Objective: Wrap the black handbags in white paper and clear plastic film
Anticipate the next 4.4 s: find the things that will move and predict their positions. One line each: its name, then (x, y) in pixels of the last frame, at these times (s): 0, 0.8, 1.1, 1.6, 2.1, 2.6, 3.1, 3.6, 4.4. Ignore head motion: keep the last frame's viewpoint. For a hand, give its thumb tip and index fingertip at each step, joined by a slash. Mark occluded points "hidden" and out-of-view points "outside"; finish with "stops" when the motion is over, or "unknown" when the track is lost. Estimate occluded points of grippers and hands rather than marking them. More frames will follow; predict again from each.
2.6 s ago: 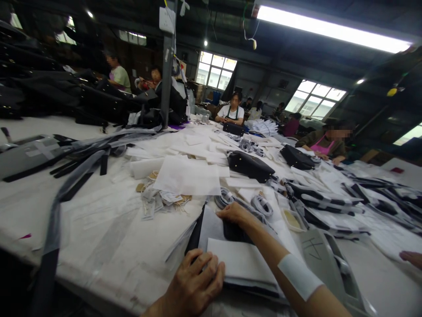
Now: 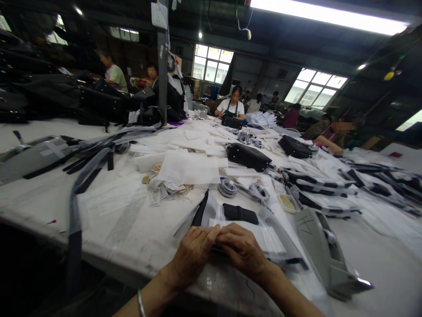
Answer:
clear plastic film strip: (216, 229) (214, 273) (216, 271) (216, 248) (219, 253) (223, 252) (219, 223) stops
left hand: (212, 242)/(221, 228) (215, 243)/(223, 237) (213, 245)/(221, 241) (213, 249)/(222, 242) (215, 249)/(224, 243) (214, 239)/(222, 247) (218, 234)/(219, 218) (217, 229)/(220, 219) (227, 250)/(228, 237)
right hand: (221, 243)/(213, 242) (220, 304)/(208, 296) (222, 301)/(209, 297) (222, 243)/(214, 248) (226, 263)/(221, 222) (227, 254)/(220, 239) (224, 230)/(227, 238) (222, 223)/(224, 227) (220, 218)/(216, 217)

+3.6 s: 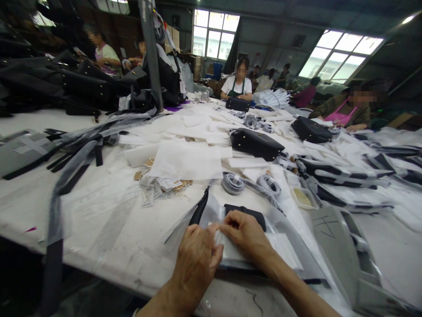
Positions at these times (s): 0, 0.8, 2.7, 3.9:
clear plastic film strip: (218, 231) (219, 236) (213, 246) (213, 246)
left hand: (217, 239)/(220, 227) (230, 264)/(230, 248) (223, 261)/(230, 251) (226, 262)/(228, 247)
right hand: (224, 227)/(226, 231) (221, 222)/(216, 221) outside (219, 220)/(218, 213)

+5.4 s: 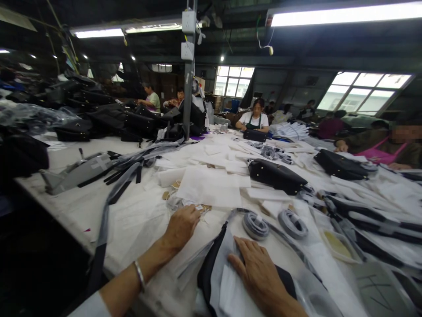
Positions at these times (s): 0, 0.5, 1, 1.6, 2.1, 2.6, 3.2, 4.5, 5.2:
hang tag with string: hidden (199, 211) (184, 209) (177, 200) (200, 209) (251, 230) (241, 236) (226, 218) (224, 217)
left hand: (199, 219)/(200, 222) (205, 204)/(201, 202) (196, 181)/(195, 182) (188, 202)/(191, 199) (205, 198)/(209, 195) (233, 207)/(233, 215) (224, 223)/(227, 219) (222, 205)/(220, 210) (225, 212)/(227, 210)
right hand: (232, 255)/(233, 240) (236, 251)/(236, 236) (192, 189)/(197, 184) (186, 161)/(192, 169) (199, 179)/(204, 191) (248, 200)/(250, 205) (234, 229)/(232, 228) (228, 207)/(228, 210) (218, 214)/(221, 217)

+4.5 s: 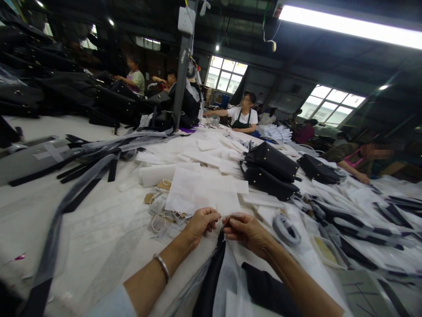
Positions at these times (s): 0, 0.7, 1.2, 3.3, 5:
black handbag wrapped in white paper: (254, 292) (254, 292) (254, 292) outside hidden
hang tag with string: (226, 231) (223, 229) (214, 212) (302, 267) hidden
black handbag with gold clasp: (272, 162) (272, 162) (272, 162) (272, 162) (283, 167)
left hand: (221, 215)/(217, 220) (225, 224)/(227, 221) (212, 206)/(207, 211) (404, 216)/(387, 208) (269, 161)/(266, 155)
right hand: (230, 220)/(227, 221) (216, 226)/(218, 228) (224, 226)/(223, 221) unknown

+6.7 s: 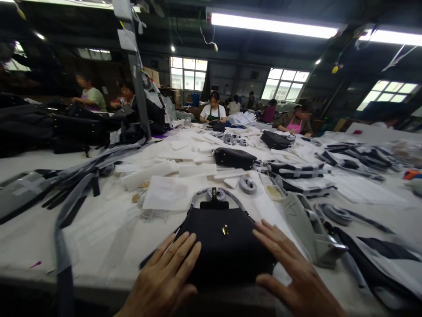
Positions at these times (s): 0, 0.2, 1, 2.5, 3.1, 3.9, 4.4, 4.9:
black handbag with gold clasp: (221, 244) (216, 245) (212, 236) stops
white wrapping paper sheet: (166, 194) (166, 194) (166, 194) (176, 171) (218, 228) (202, 218) (207, 221) (210, 223)
left hand: (195, 274)/(202, 246) (188, 261)/(200, 247) (189, 247)/(201, 234) (175, 152)/(172, 149) (202, 242)/(210, 233) (208, 247)/(214, 240) (204, 248)/(211, 236) (203, 249)/(213, 238)
right hand: (259, 270)/(254, 230) (249, 277)/(229, 240) (222, 246)/(207, 231) (202, 249)/(198, 233) (210, 256)/(207, 246) (216, 248)/(192, 242) (235, 247)/(226, 249) (229, 255)/(222, 257)

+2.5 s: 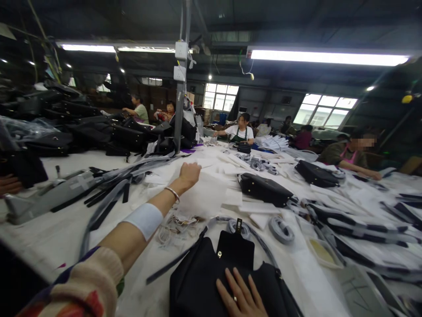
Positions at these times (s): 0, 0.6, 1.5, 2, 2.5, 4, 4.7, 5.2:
black handbag with gold clasp: (231, 282) (231, 282) (231, 282) (231, 282) (231, 282) (231, 282) (236, 302) (237, 302)
white wrapping paper sheet: (201, 194) (248, 294) (227, 268) (237, 283) (241, 287) hidden (237, 309) (238, 310)
left hand: (203, 173)/(201, 168) (223, 302)/(233, 292) (229, 313)/(237, 304) (226, 316)/(236, 301) outside/(238, 304) unknown
right hand: (220, 309)/(216, 283) outside/(227, 309) outside outside outside unknown

